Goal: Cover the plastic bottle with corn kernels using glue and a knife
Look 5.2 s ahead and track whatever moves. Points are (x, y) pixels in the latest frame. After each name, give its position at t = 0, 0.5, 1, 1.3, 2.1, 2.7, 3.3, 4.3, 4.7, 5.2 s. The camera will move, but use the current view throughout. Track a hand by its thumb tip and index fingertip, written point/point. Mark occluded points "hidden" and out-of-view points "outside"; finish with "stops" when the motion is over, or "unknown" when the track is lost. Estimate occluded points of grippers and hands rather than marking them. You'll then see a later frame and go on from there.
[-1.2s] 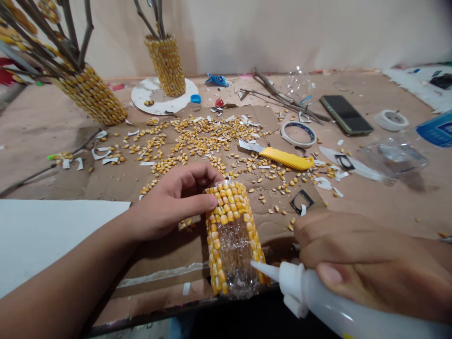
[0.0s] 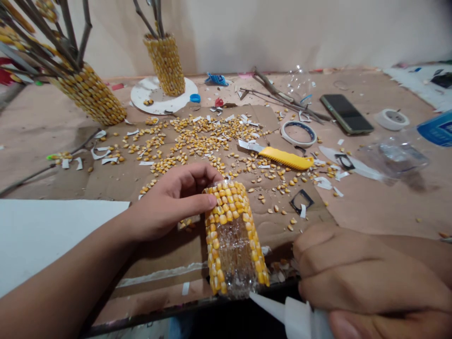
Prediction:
plastic bottle partly covered in corn kernels: (234, 239) (234, 239) (231, 237) (225, 236) (226, 242) stops
white glue bottle: (311, 322) (287, 325) hidden (347, 128) (300, 119) stops
yellow utility knife: (278, 155) (278, 155) (278, 155) (278, 155) (257, 153) (248, 118) (238, 132) (244, 115) (243, 118) (243, 121)
left hand: (226, 200)/(220, 192) (227, 201)/(221, 193) (221, 206)/(216, 192) (211, 172)/(212, 185) (166, 159)/(175, 162) (184, 182)/(189, 185) (199, 162)/(207, 165) (203, 164)/(213, 163) (206, 167)/(215, 167) (205, 171)/(212, 173)
right hand: (307, 331)/outside (301, 335)/(269, 330) unknown

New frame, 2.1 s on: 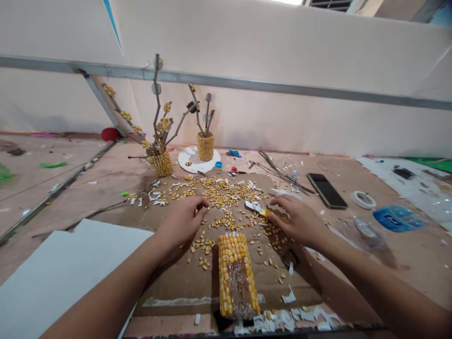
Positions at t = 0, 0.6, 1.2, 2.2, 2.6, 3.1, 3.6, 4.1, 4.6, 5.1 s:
yellow utility knife: (263, 212) (257, 191) (253, 194) (259, 186) (257, 187) (257, 189) (256, 194) (248, 219) (249, 209) (247, 210)
left hand: (205, 209)/(208, 211) (212, 227)/(214, 229) (223, 214)/(227, 216) (225, 215)/(231, 214) (227, 218)/(232, 218) (226, 221)/(230, 222) (221, 207)/(223, 212) (232, 208)/(230, 213) (235, 207)/(229, 212) (237, 209)/(230, 216)
right hand: (271, 212)/(270, 207) (259, 196)/(255, 195) (252, 198)/(252, 203) (257, 189)/(251, 192) (255, 191)/(250, 192) (255, 192)/(249, 192) (242, 203)/(240, 198) (240, 214)/(230, 213) (235, 219)/(249, 217) (237, 222)/(249, 219)

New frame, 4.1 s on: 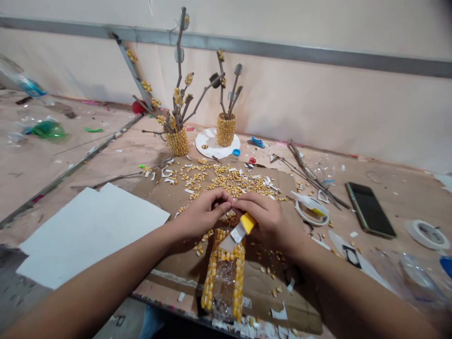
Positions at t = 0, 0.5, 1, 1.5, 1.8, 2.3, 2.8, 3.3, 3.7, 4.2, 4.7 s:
plastic bottle partly covered in corn kernels: (225, 274) (225, 274) (225, 274) (225, 274) (225, 274) (225, 274) (225, 274) (233, 275) stops
yellow utility knife: (246, 224) (251, 212) (249, 214) (250, 214) (249, 215) (266, 197) (258, 219) (252, 251) (249, 258) (248, 257) (243, 240)
corn kernel: hidden (230, 203) (230, 206) (230, 208) (230, 209) (231, 211) (235, 217) hidden hidden hidden hidden
left hand: (234, 204)/(232, 208) (236, 205)/(229, 207) (237, 208)/(230, 212) (237, 210)/(230, 212) (236, 210)/(229, 216) (236, 213)/(229, 217) (234, 217)/(232, 217) (219, 247)/(226, 239) (221, 245)/(229, 236) (222, 245)/(229, 238) (222, 246)/(230, 240)
right hand: (241, 212)/(230, 209) (234, 218)/(252, 217) (234, 222)/(252, 219) (234, 220)/(251, 219) (231, 221)/(250, 221) (246, 199)/(256, 204) (241, 222)/(236, 220) (248, 266)/(253, 274) (256, 269)/(255, 274) (251, 265)/(248, 269) (238, 258)/(232, 247)

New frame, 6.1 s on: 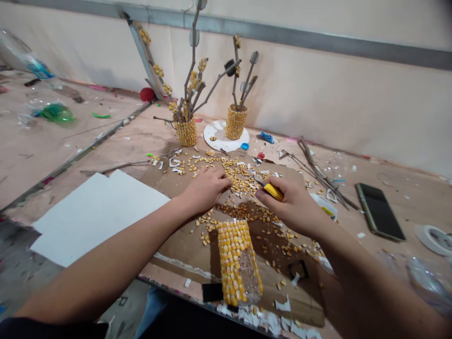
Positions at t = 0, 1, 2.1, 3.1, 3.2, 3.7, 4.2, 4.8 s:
yellow utility knife: (270, 190) (269, 191) (265, 202) (258, 206) (257, 207) (272, 204) (274, 202) (265, 233)
left hand: (225, 187)/(229, 188) (223, 191)/(224, 195) (245, 197)/(235, 198) (248, 202)/(236, 204) (248, 205)/(235, 206) (245, 210)/(238, 211) (244, 203)/(241, 206) (238, 224)/(242, 212)
right hand: (256, 193)/(265, 201) (255, 195)/(264, 201) (250, 205)/(263, 210) (243, 209)/(262, 215) (242, 211)/(261, 217) (253, 204)/(251, 199) (251, 203)/(251, 198) (261, 240)/(253, 241)

